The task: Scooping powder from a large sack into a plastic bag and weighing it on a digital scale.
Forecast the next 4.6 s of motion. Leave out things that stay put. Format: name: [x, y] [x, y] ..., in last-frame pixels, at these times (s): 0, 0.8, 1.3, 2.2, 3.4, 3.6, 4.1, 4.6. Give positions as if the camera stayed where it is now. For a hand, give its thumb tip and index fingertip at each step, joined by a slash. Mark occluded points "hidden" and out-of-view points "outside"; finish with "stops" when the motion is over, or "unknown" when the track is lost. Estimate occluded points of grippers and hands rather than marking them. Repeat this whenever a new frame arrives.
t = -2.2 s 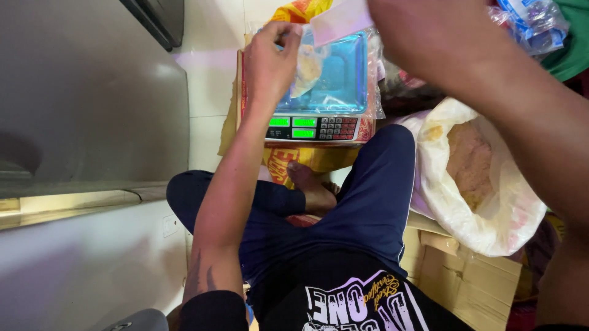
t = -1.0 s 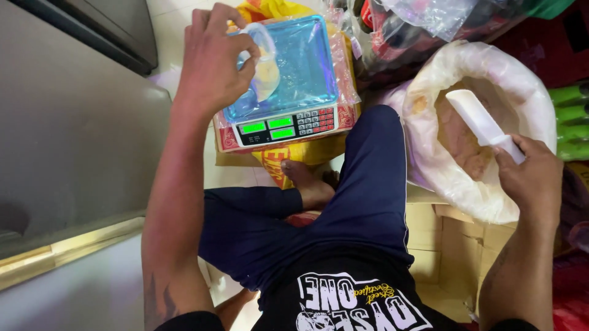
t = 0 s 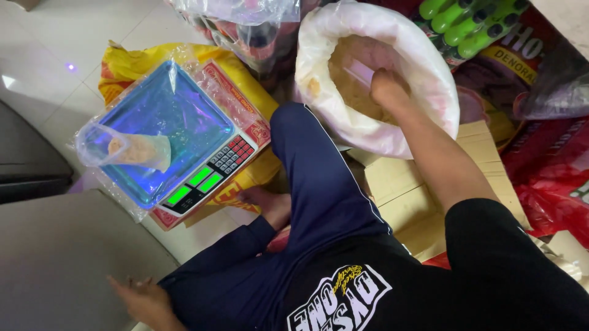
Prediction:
white plastic scoop: [363, 74] [346, 58] [354, 65] [362, 55] [237, 83] [147, 110] [88, 128] [52, 150]
small clear plastic bag of powder: [127, 149] [127, 149] [127, 149] [127, 149] [127, 149] [117, 146] [115, 151] [113, 152]
left hand: [139, 285]/[112, 275] [162, 268]/[143, 261] [162, 267]/[147, 260] [142, 275]/[147, 268] [59, 185]/[57, 177] [54, 165]/[59, 158] [57, 163]/[56, 155] [58, 161]/[57, 153]
right hand: [380, 88]/[382, 81] [360, 73]/[361, 62] [367, 79]/[376, 64] [358, 72]/[374, 60] [278, 102]/[261, 74] [190, 111]/[161, 86] [118, 110]/[83, 97] [48, 125]/[36, 115]

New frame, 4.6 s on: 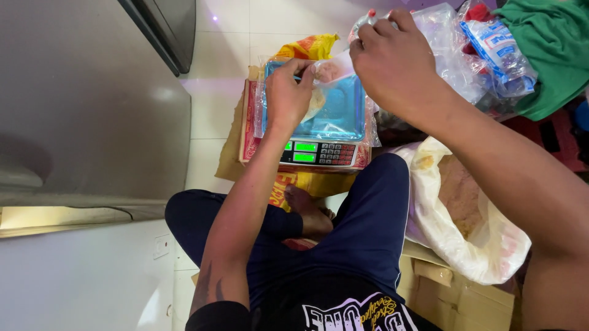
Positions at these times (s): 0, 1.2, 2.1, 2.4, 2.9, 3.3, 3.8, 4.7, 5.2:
white plastic scoop: [341, 66] [466, 139] [457, 195] [455, 191] [451, 187] [469, 191] [482, 173] [479, 189] [489, 199]
small clear plastic bag of powder: [315, 94] [306, 87] [331, 102] stops
left hand: [312, 72]/[311, 67] [317, 109]/[304, 86] [236, 203]/[216, 190] [222, 213]/[205, 200] [219, 213]/[208, 206] [221, 211]/[212, 206] [221, 213]/[213, 208] [234, 217]/[215, 208] [281, 229]/[273, 214]
right hand: [364, 55]/[364, 44] [491, 168]/[499, 146] [466, 216]/[468, 213] [461, 211]/[464, 208] [455, 206]/[460, 201] [476, 211]/[480, 208] [481, 188]/[489, 183] [478, 208]/[491, 201] [490, 225]/[498, 218]

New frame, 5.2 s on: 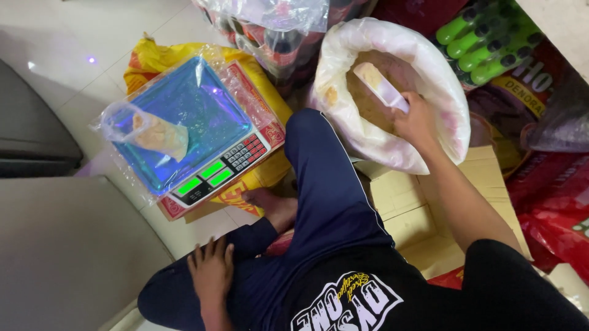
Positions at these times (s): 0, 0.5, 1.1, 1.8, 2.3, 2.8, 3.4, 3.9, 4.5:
white plastic scoop: [382, 88] [382, 85] [187, 91] [123, 102] [91, 128] [76, 112] [333, 58] [363, 81] [360, 74]
small clear plastic bag of powder: [147, 131] [147, 131] [122, 136] [133, 138] [136, 139] [133, 138] [135, 128] stops
left hand: [232, 248]/[219, 238] [207, 220]/[198, 211] [52, 131]/[68, 129] [73, 128]/[78, 127] [77, 128]/[81, 125] [70, 128]/[76, 126] [98, 187]/[87, 174] [181, 227]/[178, 224] [185, 230]/[182, 224]
right hand: [396, 112]/[401, 99] [397, 110]/[405, 89] [229, 96]/[207, 72] [152, 87]/[139, 68] [101, 94]/[107, 96] [118, 87]/[107, 71] [363, 85]/[358, 58] [379, 99]/[382, 94] [370, 94]/[378, 77]

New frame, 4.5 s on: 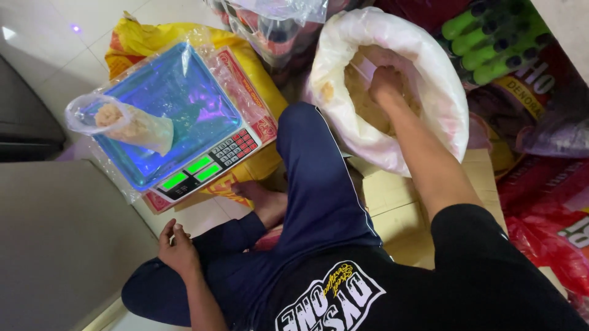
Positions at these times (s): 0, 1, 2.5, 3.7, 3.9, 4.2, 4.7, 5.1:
white plastic scoop: [365, 70] [372, 83] [391, 90] [380, 64] [384, 68] [390, 82] [393, 80] [292, 52]
left hand: [177, 226]/[174, 220] [173, 221]/[171, 214] [105, 210]/[91, 197] [15, 140]/[31, 125] [18, 140]/[28, 125] [24, 131]/[38, 116] [48, 130]/[46, 122] [56, 122]/[56, 117]
right hand: [374, 92]/[384, 75] [379, 104]/[391, 102] [404, 120]/[412, 104] [382, 76]/[391, 61] [389, 88]/[402, 70] [401, 107]/[408, 96] [401, 110]/[415, 93] [328, 76]/[319, 43]

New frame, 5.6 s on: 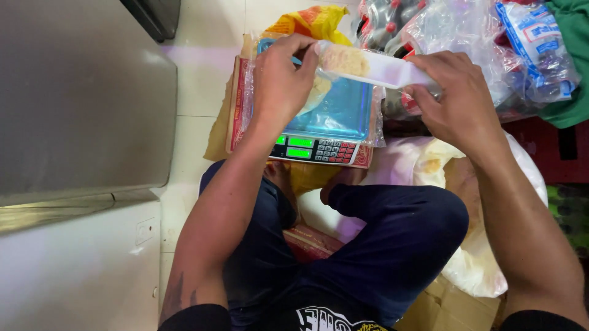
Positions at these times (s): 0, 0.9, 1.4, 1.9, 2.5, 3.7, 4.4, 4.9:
white plastic scoop: [379, 69] [322, 56] [342, 53] [361, 50] [427, 56] [437, 65] [436, 63] [432, 67]
small clear plastic bag of powder: [316, 85] [314, 86] [311, 85] [316, 83] [327, 60] [318, 78] [332, 73] [333, 72]
left hand: [315, 51]/[313, 48] [308, 55]/[305, 54] [304, 52]/[300, 52] [304, 68]/[300, 48] [327, 74]/[331, 64] [322, 52]/[334, 59] [321, 68]/[328, 58] [309, 81]/[317, 25]
right hand: [411, 92]/[410, 62] [368, 46]/[372, 51] unknown

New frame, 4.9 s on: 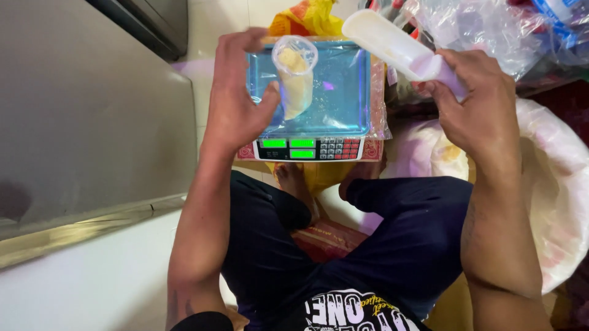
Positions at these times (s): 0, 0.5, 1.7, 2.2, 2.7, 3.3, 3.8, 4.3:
small clear plastic bag of powder: [294, 77] [297, 65] [282, 72] [286, 53] [295, 54] [299, 54] [296, 53] [302, 52]
left hand: [274, 89]/[266, 35] [308, 98]/[278, 48] [295, 95]/[277, 58] [300, 76]/[283, 37] [308, 80]/[290, 36] [312, 85]/[285, 29] [315, 82]/[286, 20] [314, 65]/[286, 6]

